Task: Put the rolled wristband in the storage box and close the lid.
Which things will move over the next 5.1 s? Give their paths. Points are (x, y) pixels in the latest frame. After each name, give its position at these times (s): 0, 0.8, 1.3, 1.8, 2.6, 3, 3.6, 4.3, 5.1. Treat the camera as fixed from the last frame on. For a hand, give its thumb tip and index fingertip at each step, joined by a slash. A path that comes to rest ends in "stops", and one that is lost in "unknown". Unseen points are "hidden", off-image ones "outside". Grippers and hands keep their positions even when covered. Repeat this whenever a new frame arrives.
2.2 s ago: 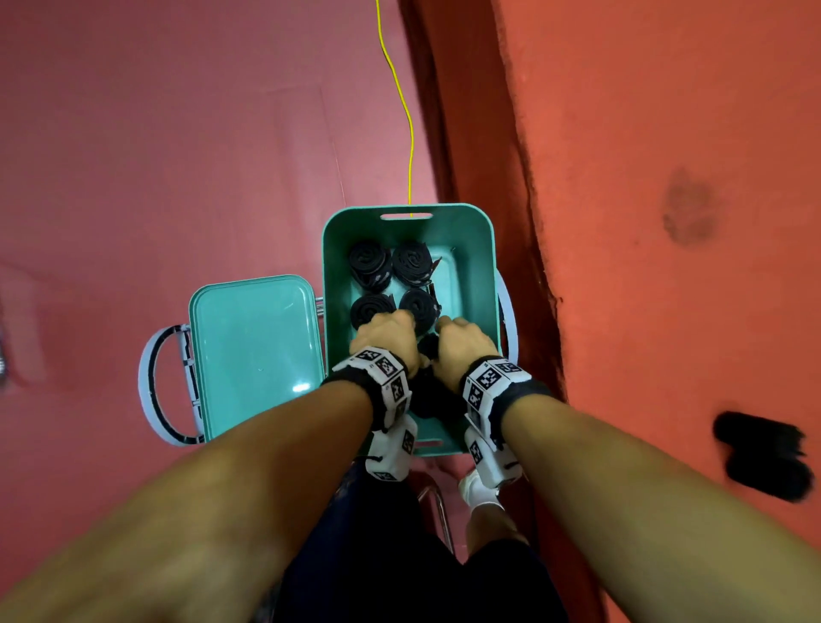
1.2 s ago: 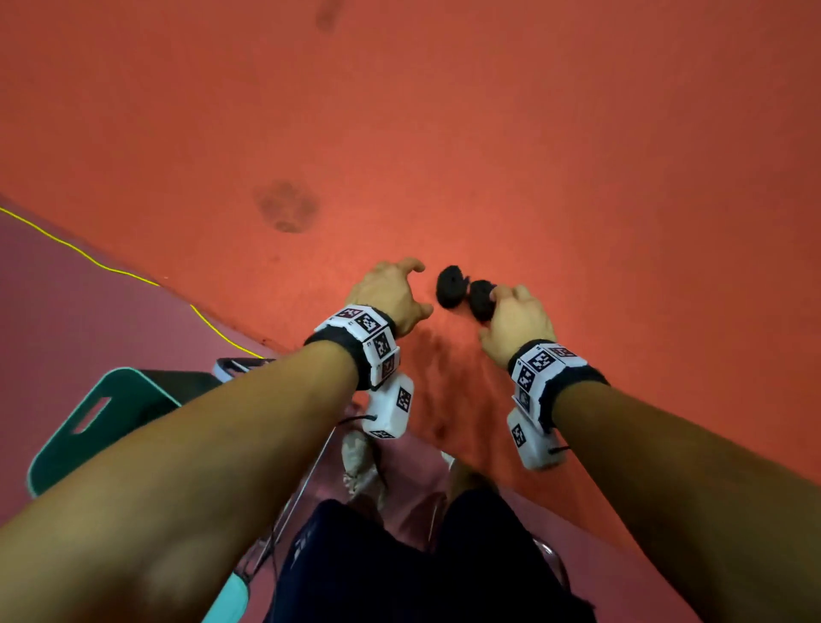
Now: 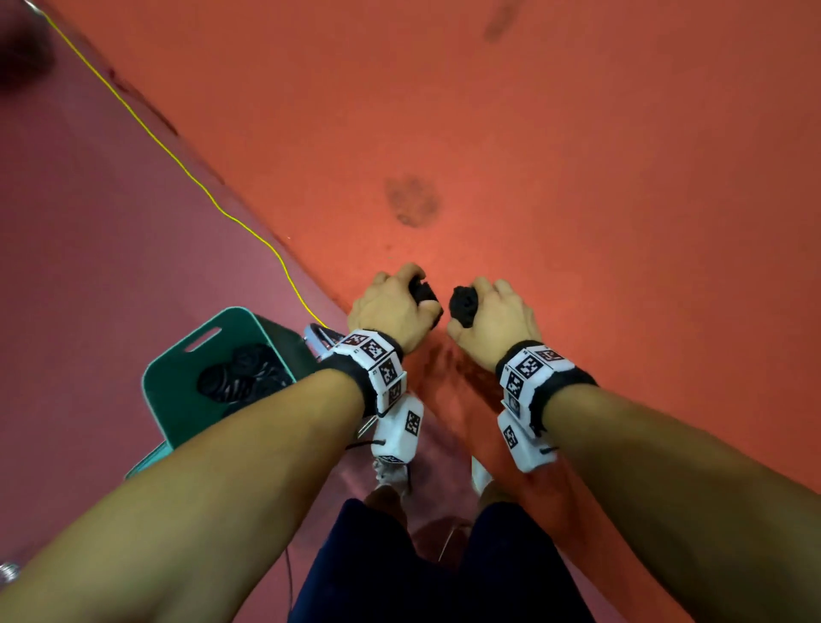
rolled black wristband: (423, 294) (210, 348) (261, 347) (281, 348) (279, 347) (279, 347) (279, 347) (279, 347) hidden
rolled black wristband: (464, 304) (259, 375) hidden hidden hidden (296, 373) (296, 373) (296, 373) hidden
teal plastic lid: (149, 460) (149, 460) (149, 460) (149, 460) (149, 460) (149, 460) (163, 522) (172, 514) outside
left hand: (433, 304)/(424, 277) (208, 365)/(207, 340) (253, 359)/(258, 331) (265, 362)/(271, 333) (161, 438)/(155, 416) (107, 564)/(100, 545) (145, 541)/(133, 539) (144, 534)/(128, 541) outside
right hand: (449, 321)/(471, 301) (240, 396)/(243, 369) (269, 391)/(277, 383) (272, 381)/(276, 363) (187, 444)/(177, 414) (127, 555)/(117, 534) (178, 528)/(190, 503) (183, 509)/(213, 466) outside/(4, 440)

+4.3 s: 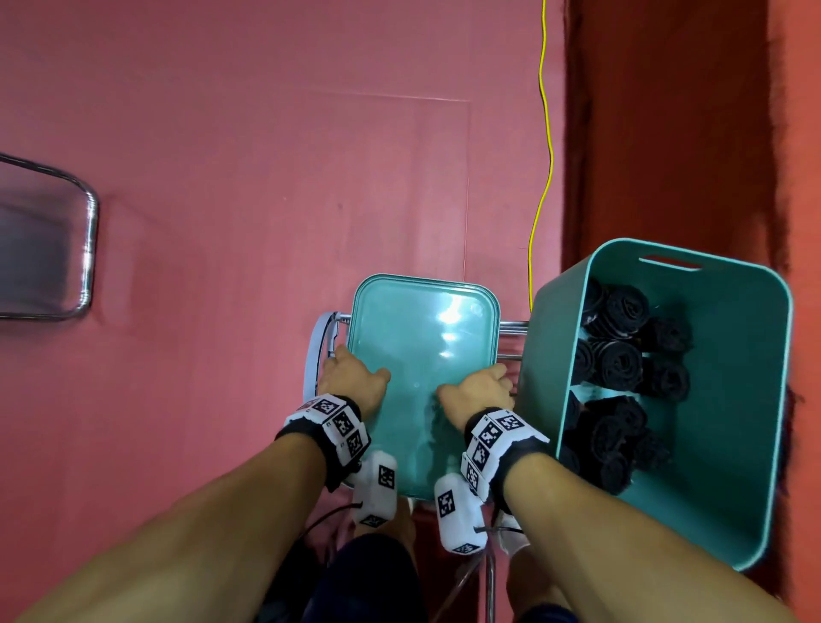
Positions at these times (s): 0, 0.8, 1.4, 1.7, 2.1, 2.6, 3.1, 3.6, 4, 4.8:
teal plastic lid: (418, 379) (475, 183) (595, 233) (692, 305) (665, 351) (619, 380) (618, 385) (614, 386) (615, 389) (609, 382)
left hand: (380, 372)/(341, 352) (283, 152)/(316, 137) (480, 175)/(475, 165) (629, 305)/(684, 292) (635, 383)/(624, 346) (587, 428)/(592, 391) (575, 422)/(585, 398) (567, 423)/(570, 391) (576, 427)/(582, 396) (565, 420)/(559, 387)
right hand: (445, 392)/(494, 375) (660, 273)/(645, 243) outside outside outside (776, 480)/(789, 421) (788, 482)/(774, 428) (784, 484)/(766, 443) (784, 485)/(762, 444) (768, 483)/(757, 441)

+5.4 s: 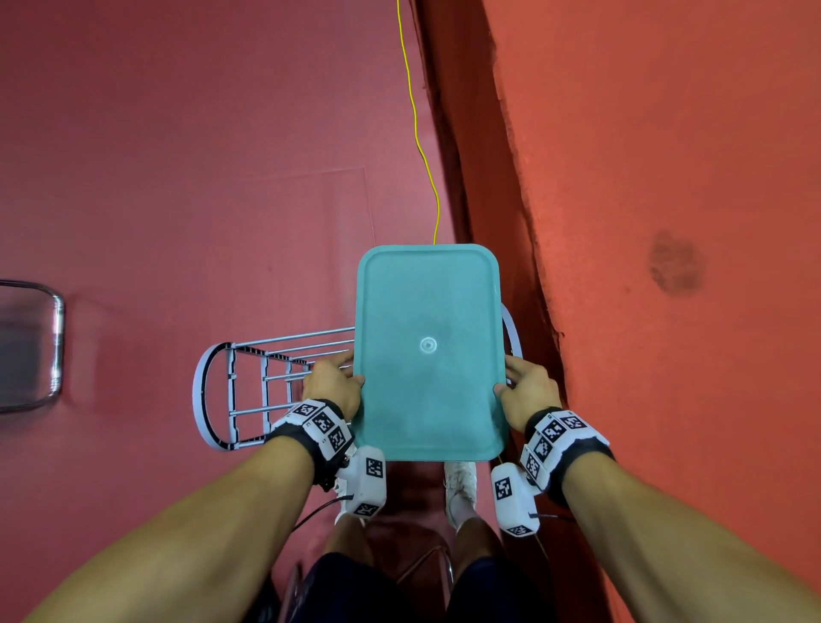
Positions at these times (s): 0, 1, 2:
left hand: (358, 378)/(358, 353) (357, 385)/(352, 324) (353, 382)/(351, 322)
right hand: (503, 390)/(492, 360) (510, 379)/(485, 320) (510, 383)/(479, 327)

